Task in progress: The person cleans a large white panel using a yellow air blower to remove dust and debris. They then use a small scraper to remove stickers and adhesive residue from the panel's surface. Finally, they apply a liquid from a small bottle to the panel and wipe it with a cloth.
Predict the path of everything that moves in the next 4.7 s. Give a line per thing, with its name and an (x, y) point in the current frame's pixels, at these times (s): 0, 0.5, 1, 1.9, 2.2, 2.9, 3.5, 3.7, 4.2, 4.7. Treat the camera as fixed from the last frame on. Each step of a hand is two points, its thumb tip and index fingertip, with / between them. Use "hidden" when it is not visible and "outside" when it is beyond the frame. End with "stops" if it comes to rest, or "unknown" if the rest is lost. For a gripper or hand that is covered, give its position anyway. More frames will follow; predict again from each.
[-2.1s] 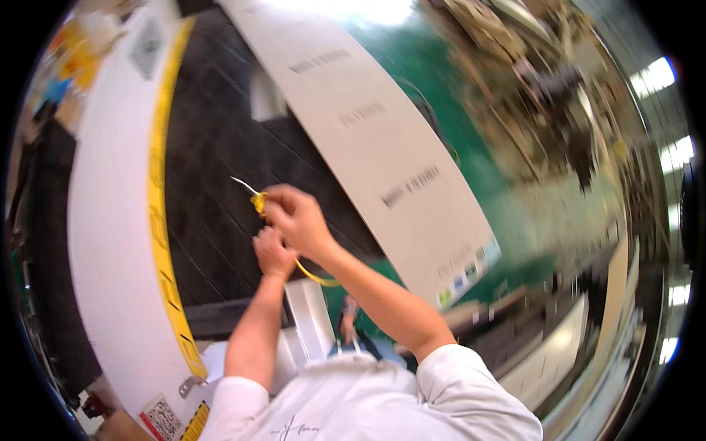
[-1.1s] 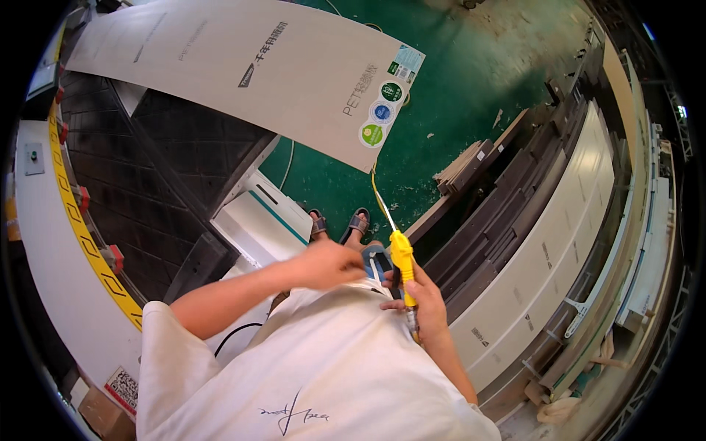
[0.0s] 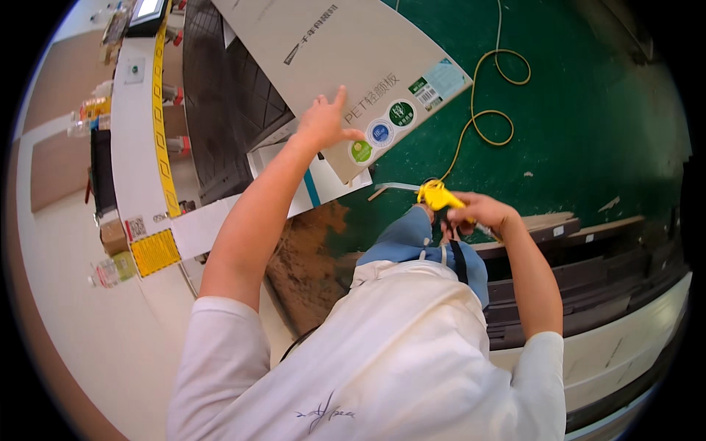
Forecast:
yellow air blower gun with hose: (438, 196) (484, 133) (369, 26) (314, 142) (310, 140) (305, 139) (317, 144) (331, 157) (335, 166) (323, 166)
left hand: (359, 139)/(340, 88) (354, 136)/(325, 118) (360, 187)/(361, 161) (354, 168)/(355, 147) (356, 169)/(355, 148) (350, 170)/(356, 148) (348, 162)/(354, 174) (344, 170)/(358, 181) (347, 179)/(367, 189) (362, 186)/(374, 190)
right hand: (452, 210)/(439, 202) (515, 139)/(486, 118) (377, 32)/(375, 34) (327, 145)/(326, 136) (323, 143)/(324, 136) (323, 142)/(326, 136) (329, 143)/(328, 140) (338, 148)/(331, 147) (338, 153)/(334, 153) (327, 156)/(328, 164)

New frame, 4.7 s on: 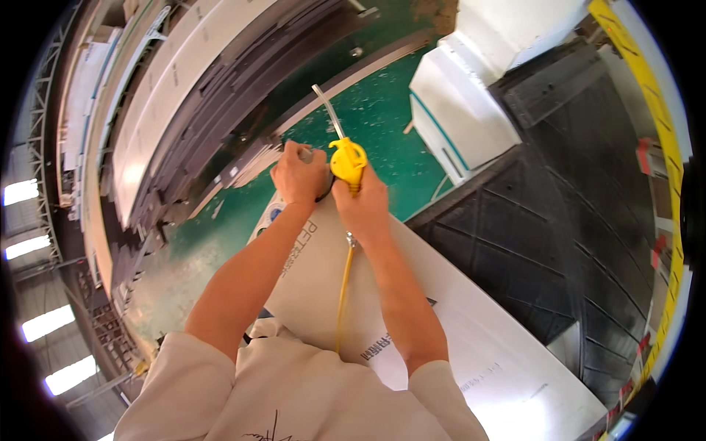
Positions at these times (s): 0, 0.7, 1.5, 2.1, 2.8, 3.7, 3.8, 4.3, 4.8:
yellow air blower gun with hose: (349, 162) (444, 340) (509, 376) (373, 342) (365, 350) (381, 352) stops
left hand: (317, 151)/(306, 151) (332, 144)/(319, 140) (313, 138)/(301, 142) (307, 146)/(293, 127) (315, 149)/(319, 146) (330, 157)/(332, 153) stops
right hand: (338, 178)/(347, 165) (441, 350)/(434, 343) (501, 383)/(496, 379) (380, 356)/(374, 335) (375, 363)/(368, 345) (383, 363)/(383, 355) stops

